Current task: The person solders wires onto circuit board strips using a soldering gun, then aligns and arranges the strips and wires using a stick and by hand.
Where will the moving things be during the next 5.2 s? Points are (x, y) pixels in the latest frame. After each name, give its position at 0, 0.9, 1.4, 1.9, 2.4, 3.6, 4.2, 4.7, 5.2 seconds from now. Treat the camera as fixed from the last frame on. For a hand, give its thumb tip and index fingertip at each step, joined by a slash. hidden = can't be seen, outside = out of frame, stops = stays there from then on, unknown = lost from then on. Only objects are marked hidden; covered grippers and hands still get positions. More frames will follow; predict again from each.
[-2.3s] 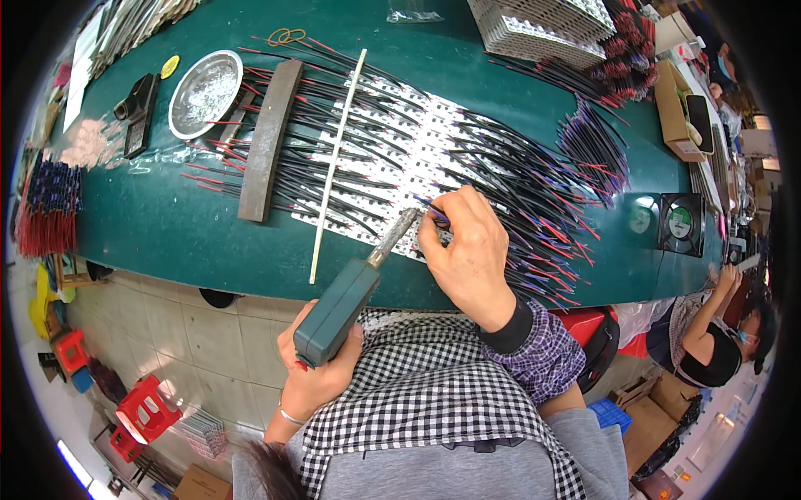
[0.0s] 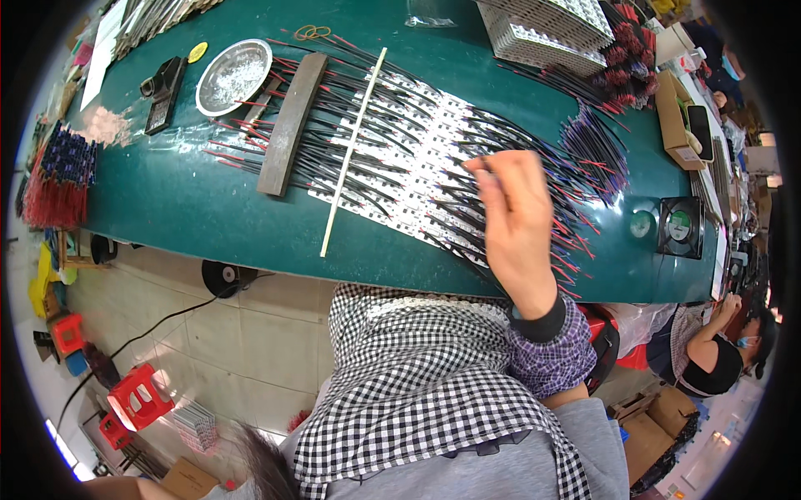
teal soldering gun: hidden (310, 292) (316, 296) (330, 300) (336, 303) (341, 309) (321, 319) (340, 305) (348, 308)
small bunch of black wires with purple tips: (473, 167) (453, 224) (451, 227) (450, 216) (450, 218) (453, 216) (449, 218) stops
right hand: (477, 180)/(476, 170) (436, 221)/(443, 216) (436, 223)/(444, 220) (437, 219)/(447, 217) (437, 218)/(447, 216) (440, 214)/(448, 212) stops

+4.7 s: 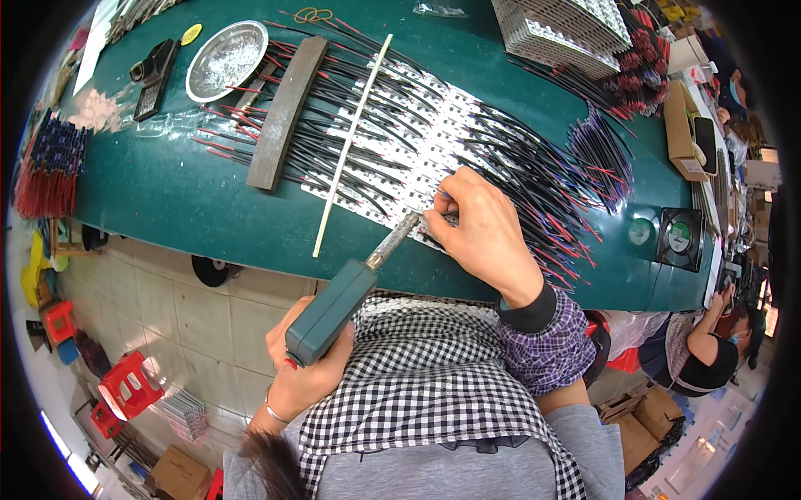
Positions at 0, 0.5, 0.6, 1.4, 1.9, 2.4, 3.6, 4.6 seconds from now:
teal soldering gun: (333, 309) (341, 312) (335, 316) (344, 314) (315, 323) (311, 321) (302, 327) (331, 327)
small bunch of black wires with purple tips: (449, 214) (446, 213) (446, 213) (447, 214) (445, 213) (450, 205) (451, 229) (438, 226)
left hand: (346, 328)/(340, 313) (346, 331)/(342, 317) (343, 333)/(339, 318) (349, 328)/(344, 318) (338, 335)/(330, 321) (343, 332)/(328, 314) (332, 335)/(320, 321) (346, 340)/(341, 325)
right hand: (437, 213)/(448, 211) (437, 212)/(447, 210) (436, 213)/(448, 211) (438, 211)/(446, 208) (436, 212)/(447, 210) (445, 213)/(448, 202) (439, 230)/(444, 223) (431, 231)/(437, 224)

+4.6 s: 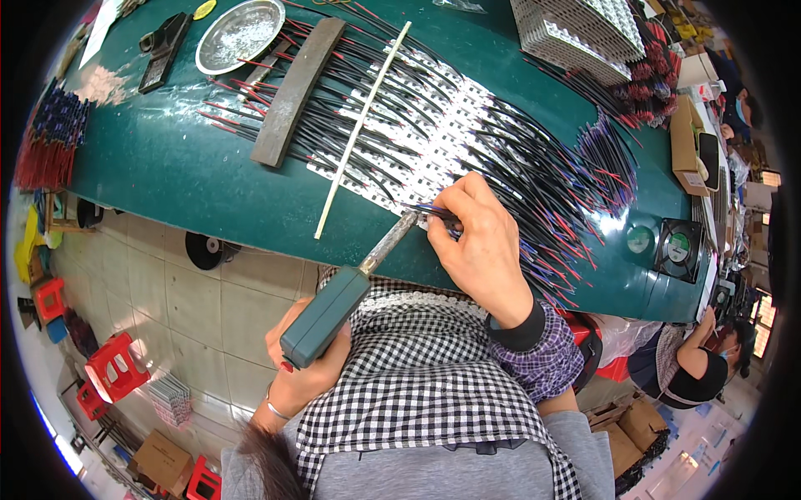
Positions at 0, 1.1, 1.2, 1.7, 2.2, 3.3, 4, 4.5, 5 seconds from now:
teal soldering gun: (327, 314) (322, 320) (324, 320) (332, 319) (308, 327) (205, 108) (210, 117) stops
thin white stick: (358, 127) (358, 127) (358, 127) (358, 127) (358, 127) (358, 127) (356, 92) (326, 89) (301, 82)
small bunch of black wires with purple tips: (444, 216) (442, 212) (442, 210) (440, 210) (437, 208) (503, 151) hidden hidden hidden
left hand: (342, 329)/(337, 312) (337, 332)/(334, 316) (338, 332)/(335, 316) (342, 333)/(336, 320) (331, 339)/(323, 322) (221, 129)/(202, 162) (309, 190)/(300, 173) (288, 149)/(256, 145) (274, 161)/(243, 149)
right hand: (437, 221)/(443, 213) (438, 218)/(443, 212) (437, 218)/(443, 211) (437, 216)/(440, 206) (436, 215)/(439, 205) (518, 163)/(515, 155) (459, 199)/(455, 128) (417, 223)/(423, 148) (436, 238)/(437, 161)

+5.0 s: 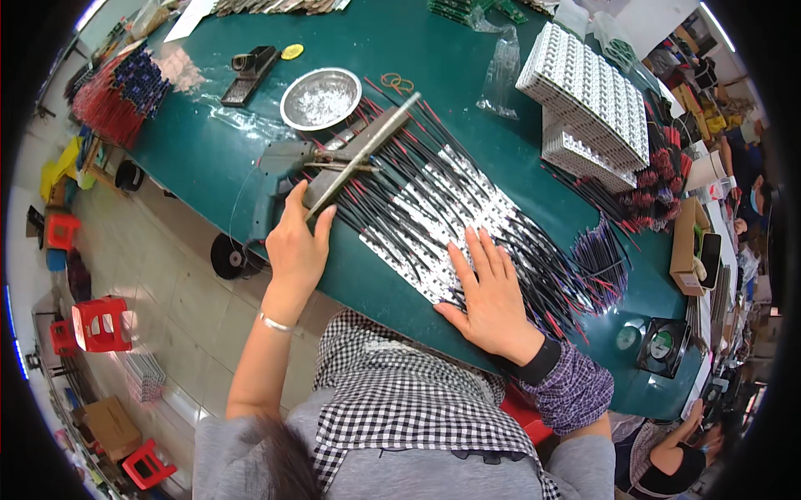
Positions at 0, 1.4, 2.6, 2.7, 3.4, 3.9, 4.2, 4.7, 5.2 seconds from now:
thin white stick: (363, 155) (400, 269) (494, 238) (495, 238) (507, 300) (455, 228) (467, 236) (460, 239) (388, 170)
left hand: (327, 212)/(305, 194) (349, 332)/(353, 328) (428, 290)/(444, 270) (431, 294)/(450, 274) (425, 350)/(458, 317) (391, 287)/(411, 262) (397, 302)/(432, 268) (405, 318)/(433, 275) (347, 249)/(366, 214)
right hand: (439, 307)/(454, 246) (439, 301)/(456, 243) (547, 200)/(541, 172) (550, 191)/(544, 164) (471, 256)/(497, 198) (495, 232)/(506, 187) (491, 233)/(503, 194) (473, 251)/(498, 202) (500, 318)/(543, 252)

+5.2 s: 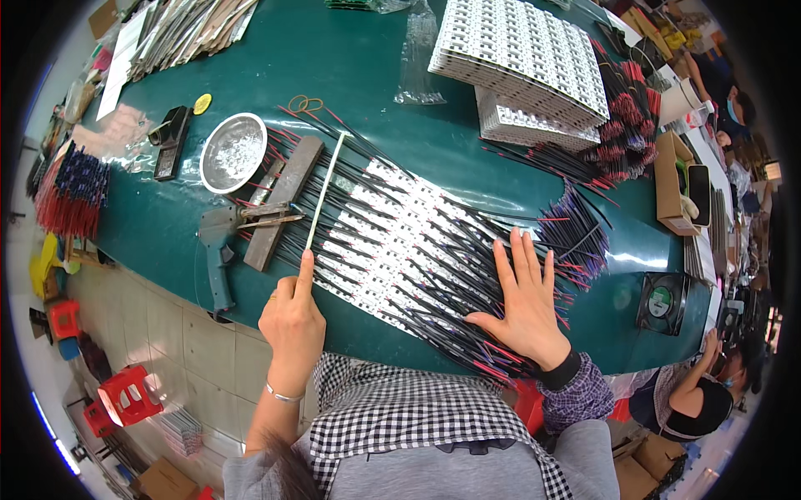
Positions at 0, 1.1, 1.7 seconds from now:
thin white stick: (323, 194) (297, 233) (297, 233)
left hand: (301, 290)/(307, 252) (212, 247)/(196, 233) (210, 245)/(202, 244)
right hand: (470, 318)/(501, 241) (577, 255)/(585, 217) (570, 241)/(577, 219)

